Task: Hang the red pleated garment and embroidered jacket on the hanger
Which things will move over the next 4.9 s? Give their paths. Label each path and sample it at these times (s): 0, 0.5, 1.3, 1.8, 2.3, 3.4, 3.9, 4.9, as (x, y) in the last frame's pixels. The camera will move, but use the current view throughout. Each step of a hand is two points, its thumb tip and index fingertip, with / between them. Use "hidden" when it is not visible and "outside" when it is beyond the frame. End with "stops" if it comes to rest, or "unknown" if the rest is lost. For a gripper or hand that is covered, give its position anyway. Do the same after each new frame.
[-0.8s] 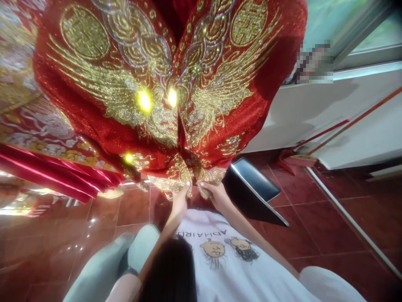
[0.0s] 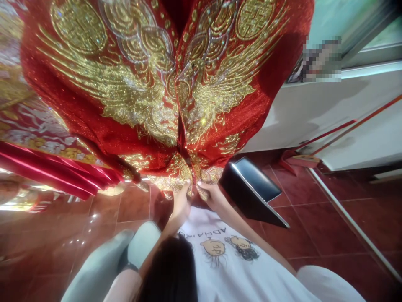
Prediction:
red jacket with gold embroidery: (179, 105) (179, 104) (181, 106) (181, 105) (182, 108) (183, 110) (184, 113) (173, 103)
left hand: (189, 180)/(188, 182) (189, 179)/(184, 175) (188, 178)/(183, 175) (187, 178)/(181, 175) (185, 181)/(182, 179) (181, 182)/(173, 177) (180, 184)/(175, 183) unknown
right hand: (197, 184)/(200, 184) (196, 184)/(197, 181) (195, 184)/(197, 181) (193, 182)/(197, 175) (192, 188)/(194, 196) (183, 179)/(183, 180) (182, 182)/(182, 184) (177, 37)/(186, 60)

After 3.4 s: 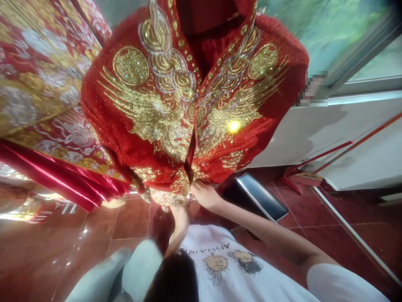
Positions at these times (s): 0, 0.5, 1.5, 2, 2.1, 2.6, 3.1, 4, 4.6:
red jacket with gold embroidery: (193, 126) (195, 128) (199, 123) (188, 136) (188, 137) (188, 140) (189, 138) (198, 126) (202, 125)
red and black hanger: (207, 13) (207, 13) (207, 13) (207, 13) (207, 13) (207, 13) (185, 19) outside outside
right hand: (192, 191)/(191, 193) (191, 195)/(190, 197) (211, 75)/(211, 89) unknown

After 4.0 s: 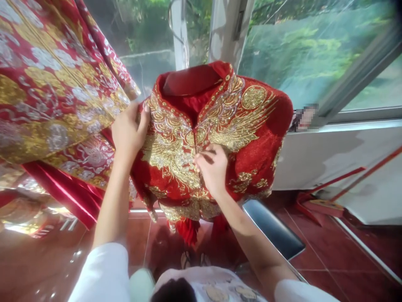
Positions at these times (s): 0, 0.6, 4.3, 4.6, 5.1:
red jacket with gold embroidery: (198, 151) (201, 151) (274, 248) stops
red pleated skirt: (192, 231) (192, 231) (191, 163) (194, 174) (192, 164)
right hand: (197, 153)/(204, 147) (197, 164)/(197, 175) (210, 196)/(207, 193) (195, 144)/(190, 127) (190, 201)/(195, 200)

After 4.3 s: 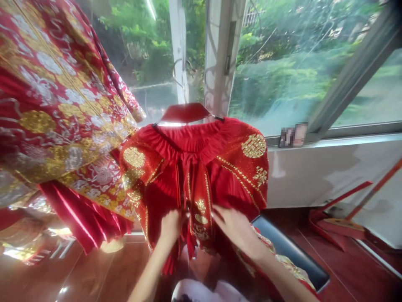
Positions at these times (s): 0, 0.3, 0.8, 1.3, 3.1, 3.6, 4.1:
red pleated skirt: (195, 180) (198, 192) (196, 182) (197, 182) (200, 188) (206, 190) (203, 204)
right hand: (215, 215)/(212, 211) (198, 163)/(192, 148) (194, 219)/(200, 218) (191, 186)/(189, 188) (260, 126)/(255, 144) (266, 128)/(265, 124) (255, 150)/(251, 144)

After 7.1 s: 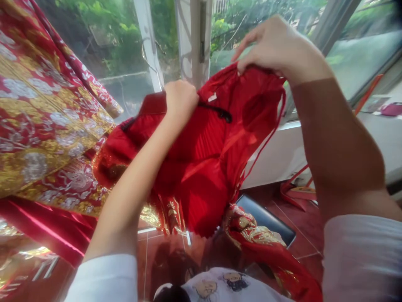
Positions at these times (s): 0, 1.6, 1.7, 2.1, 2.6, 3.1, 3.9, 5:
red pleated skirt: (201, 159) (182, 185) (186, 180) (185, 182) (187, 180) (190, 174) hidden (182, 177)
left hand: (190, 93)/(192, 99) (121, 124)/(106, 142) (122, 106)/(123, 127) (120, 139)/(121, 149) (119, 101)/(128, 109) (193, 98)/(189, 108) (193, 99)/(191, 108) (180, 104)/(188, 97)

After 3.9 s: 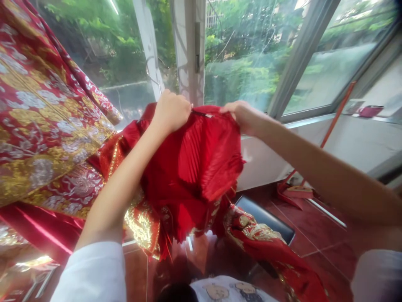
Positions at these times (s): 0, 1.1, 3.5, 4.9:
red pleated skirt: hidden (184, 178) (180, 172) (183, 169)
left hand: (192, 106)/(189, 114) (180, 110)/(187, 104) (107, 138)/(117, 145) (186, 222)/(189, 223)

